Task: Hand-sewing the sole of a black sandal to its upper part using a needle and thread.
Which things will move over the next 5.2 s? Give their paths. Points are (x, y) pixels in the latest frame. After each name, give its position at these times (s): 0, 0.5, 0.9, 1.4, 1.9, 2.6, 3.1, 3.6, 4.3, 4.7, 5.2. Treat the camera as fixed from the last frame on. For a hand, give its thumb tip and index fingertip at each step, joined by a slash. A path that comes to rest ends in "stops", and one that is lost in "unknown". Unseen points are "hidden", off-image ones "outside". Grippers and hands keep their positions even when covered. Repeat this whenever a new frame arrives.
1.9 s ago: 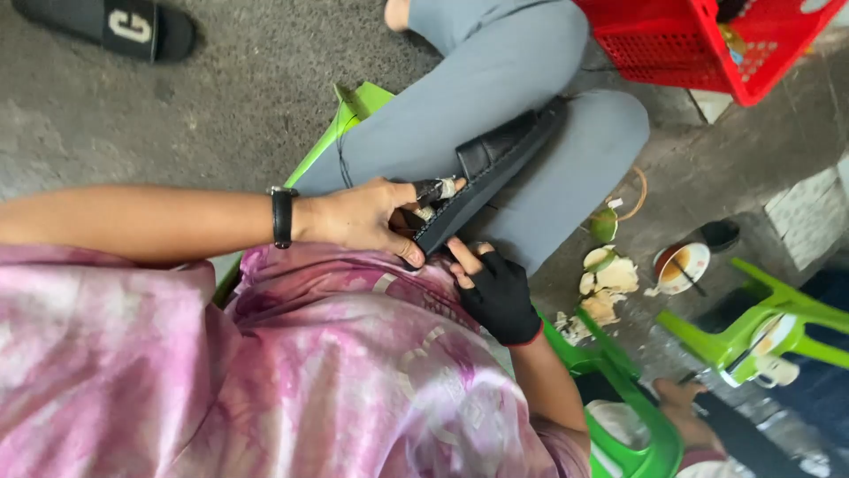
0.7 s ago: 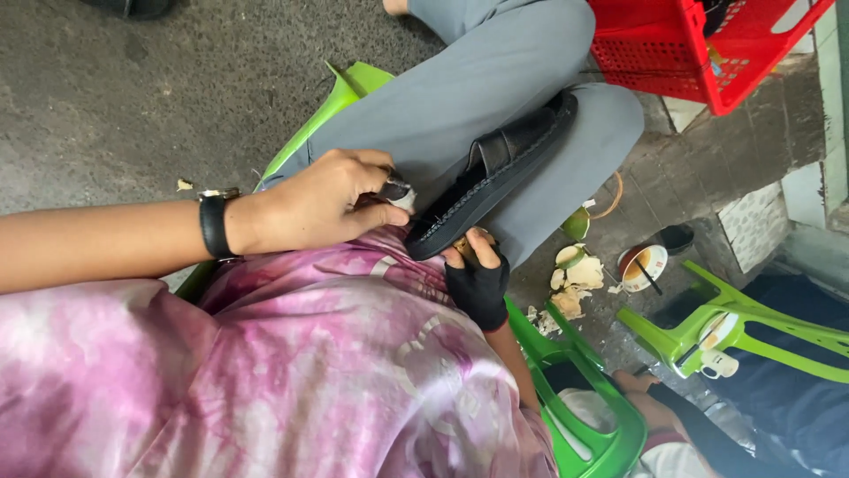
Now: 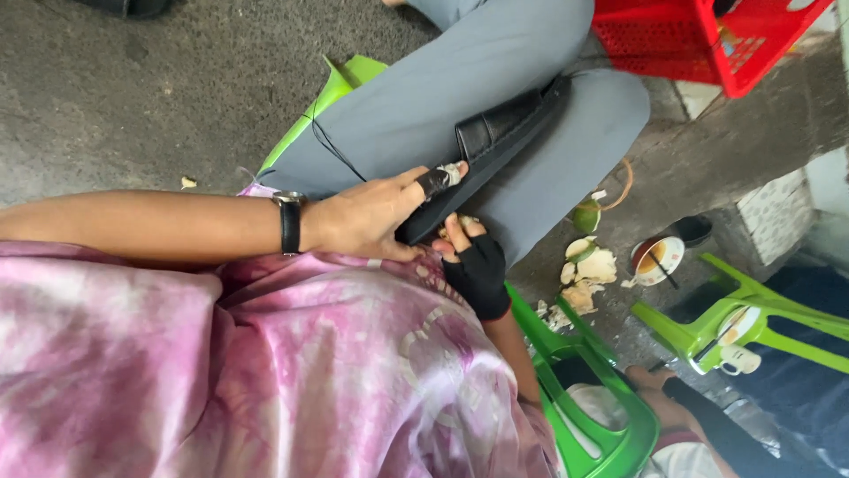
black leather sandal: (488, 154) (482, 154) (477, 151) (489, 156) (485, 161) (484, 155) (495, 147) (493, 149) (496, 147) (510, 145) (513, 150)
wooden-handled sewing awl: (454, 232) (451, 230) (447, 224) (460, 233) (456, 233) (449, 240) (495, 278) (545, 320) (463, 248) (474, 246) (473, 255)
black thread: (337, 151) (328, 146) (323, 131) hidden hidden hidden hidden (341, 154) (450, 245) (462, 246) (467, 256)
left hand: (424, 257)/(444, 181) (412, 256)/(416, 201) (407, 246)/(407, 205) (404, 228)/(420, 235) (412, 219)/(408, 183) (413, 226)/(408, 198) (419, 237)/(421, 202) (420, 236)/(434, 195) (430, 234)/(449, 201) (458, 234)/(421, 223) (450, 228)/(441, 214)
right hand: (435, 242)/(450, 215) (445, 243)/(443, 210) (426, 236)/(444, 204) (441, 235)/(461, 213) (438, 242)/(449, 218) (444, 244)/(443, 214) (471, 275)/(475, 259) (572, 335)/(546, 301) (462, 259)/(474, 225) (447, 235)/(455, 225) (454, 258)/(476, 229)

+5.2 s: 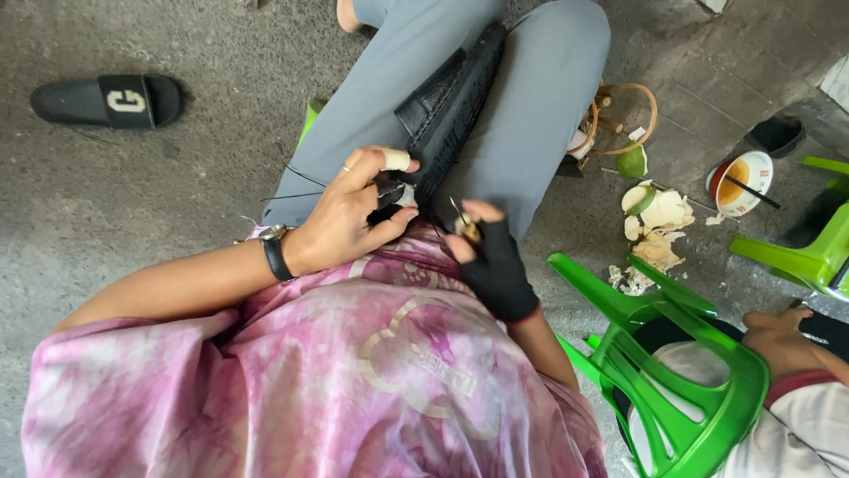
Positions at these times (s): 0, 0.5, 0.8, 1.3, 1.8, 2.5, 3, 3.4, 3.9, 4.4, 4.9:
black leather sandal: (452, 113) (441, 120) (452, 127) (444, 120) (434, 108) (436, 108) (433, 108) (440, 107) (445, 110) (431, 119) (430, 118)
wooden-handled sewing awl: (468, 228) hidden hidden hidden hidden (456, 175) (441, 158) (436, 186) (430, 219) stops
black thread: (438, 228) (302, 178) (304, 180) (307, 180) hidden hidden hidden (338, 129) stops
left hand: (417, 207)/(407, 197) (412, 230)/(421, 178) (421, 248)/(437, 197) (409, 234)/(396, 218) (416, 229)/(435, 166) (371, 217)/(395, 233) (233, 111)/(217, 125) (411, 246)/(421, 156) (402, 231)/(386, 179) (393, 228)/(379, 207) (390, 233)/(371, 204)
right hand: (450, 237)/(464, 202) (426, 235)/(413, 225) (457, 252)/(443, 254) (445, 266)/(439, 263) (715, 344)/(690, 310) (415, 156)/(415, 131) (409, 156)/(409, 132) (458, 237)/(456, 204) (434, 219)/(409, 193) (448, 224)/(425, 198) (426, 226)/(422, 192)

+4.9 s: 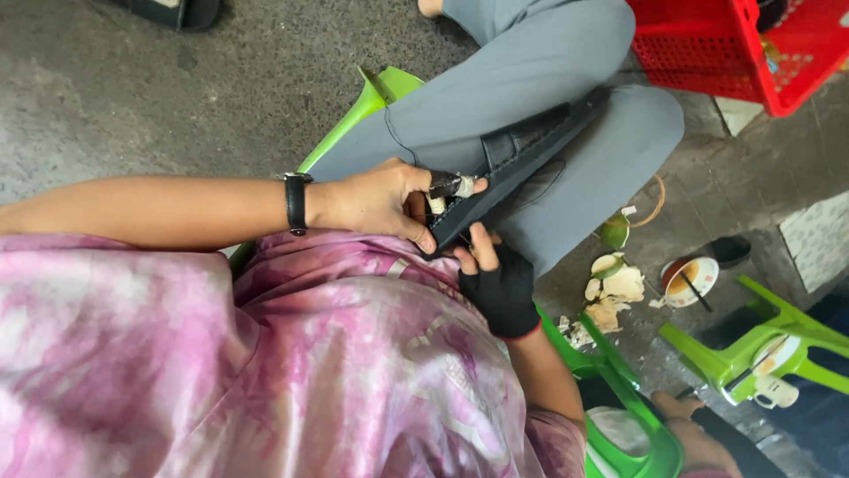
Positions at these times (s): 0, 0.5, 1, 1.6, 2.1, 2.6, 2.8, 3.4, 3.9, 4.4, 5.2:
black leather sandal: (517, 162) (529, 171) (521, 164) (520, 165) (523, 170) (526, 177) (526, 177) (526, 165) (519, 163) (518, 166) (511, 170)
wooden-handled sewing awl: (467, 244) (488, 251) (479, 249) (475, 245) (476, 251) (488, 255) (491, 254) (514, 284) (529, 303) (513, 280) (487, 267)
black thread: (398, 138) (394, 145) (397, 152) (387, 145) (387, 149) hidden hidden hidden hidden (507, 233) (524, 205)
left hand: (436, 254)/(426, 220) (466, 292)/(459, 226) (458, 268)/(458, 209) (442, 263)/(423, 225) (447, 269)/(434, 228) (453, 233)/(452, 207) (448, 247)/(446, 202) (470, 267)/(488, 186) (454, 257)/(491, 206) (456, 241)/(423, 221) (393, 219)/(354, 208)
right hand: (460, 253)/(471, 222) (480, 255)/(509, 233) (469, 257)/(476, 227) (463, 255)/(473, 224) (459, 258)/(476, 230) (466, 261)/(492, 236) (468, 263)/(488, 238) (523, 286)/(516, 257) (517, 298)/(497, 299) (508, 287)/(541, 253) (476, 271)/(501, 230)

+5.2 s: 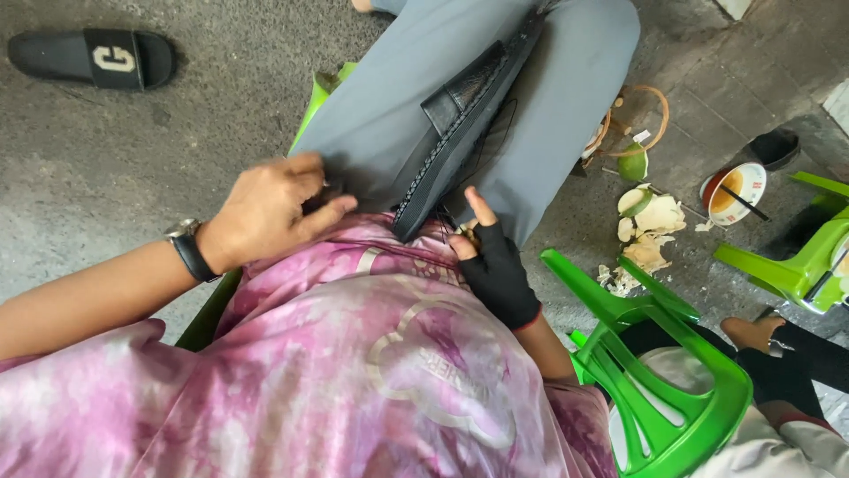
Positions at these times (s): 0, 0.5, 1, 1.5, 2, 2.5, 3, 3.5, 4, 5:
black leather sandal: (466, 125) (469, 124) (482, 121) (495, 128) (501, 125) (494, 125) (470, 112) (466, 112) (466, 111) (475, 118)
wooden-handled sewing awl: (468, 231) (490, 239) (517, 249) (508, 244) (533, 257) (511, 246) (485, 233) (453, 226) (490, 233) (557, 246)
black thread: (486, 157) (518, 156) (556, 155) hidden hidden hidden (529, 162) (500, 151) (453, 254) (503, 211)
left hand: (348, 206)/(309, 206) (422, 243)/(440, 129) (435, 257)/(438, 160) (448, 254)/(440, 190) (448, 241)/(443, 189) (446, 248)/(447, 180) (423, 238)/(417, 165) (418, 232)/(407, 172) (418, 233)/(406, 178) (436, 244)/(442, 150)
right hand: (459, 238)/(473, 190) (475, 258)/(458, 256) (484, 234)/(496, 216) (519, 289)/(501, 285) (526, 242)/(517, 241) (572, 232)/(569, 216) (455, 215)/(463, 199) (435, 213)/(433, 214) (473, 292)/(456, 293) (571, 216)/(558, 221)

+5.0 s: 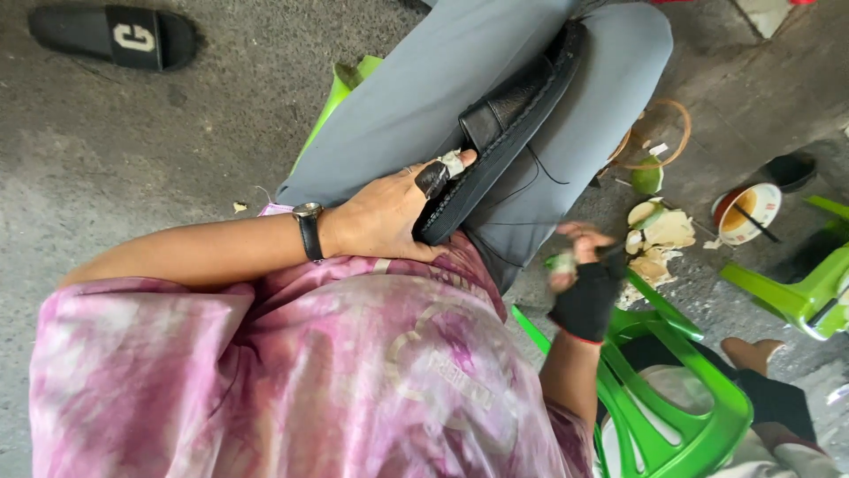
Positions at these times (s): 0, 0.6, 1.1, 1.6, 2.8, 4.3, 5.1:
black leather sandal: (501, 133) (493, 128) (508, 130) (508, 130) (508, 145) (493, 149) (518, 158)
wooden-handled sewing awl: (570, 263) (541, 235) (581, 288) (501, 271) (481, 268) (492, 282) (509, 276)
black thread: (517, 223) hidden hidden hidden (465, 251) (502, 239) hidden
left hand: (451, 256)/(464, 161) (443, 261)/(456, 171) (461, 243)/(418, 242) (457, 312)/(416, 297) (459, 235)/(421, 240) (421, 283)/(427, 257) (458, 288)/(472, 213)
right hand: (587, 234)/(573, 237) (509, 239)/(509, 230) (643, 286)/(590, 281) (527, 258)/(491, 255) (522, 219)/(469, 243) (450, 279)/(452, 267) (475, 273)/(478, 266)

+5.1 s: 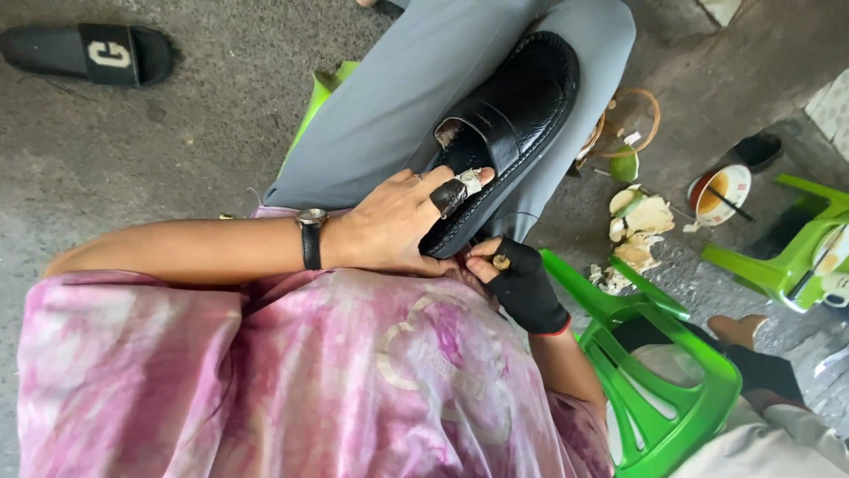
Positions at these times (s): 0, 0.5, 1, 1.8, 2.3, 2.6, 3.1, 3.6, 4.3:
black leather sandal: (500, 143) (493, 142) (484, 128) (473, 127) (524, 110) (715, 84) outside outside outside
wooden-handled sewing awl: (500, 262) (495, 268) (495, 264) (557, 240) (568, 175) (592, 154) (653, 101) (563, 141) (540, 186)
left hand: (452, 274)/(461, 200) (439, 260)/(473, 208) (429, 246)/(435, 224) (427, 242)/(438, 190) (456, 201)/(453, 99) (558, 236)/(585, 214) (568, 35)/outside outside outside
right hand: (467, 261)/(469, 254) (459, 259)/(457, 246) (466, 251)/(453, 244) (594, 188)/(593, 167) (562, 167)/(567, 134) (648, 157)/(618, 144) (596, 68)/(601, 64) (534, 125)/(544, 82) (491, 161)/(517, 117)

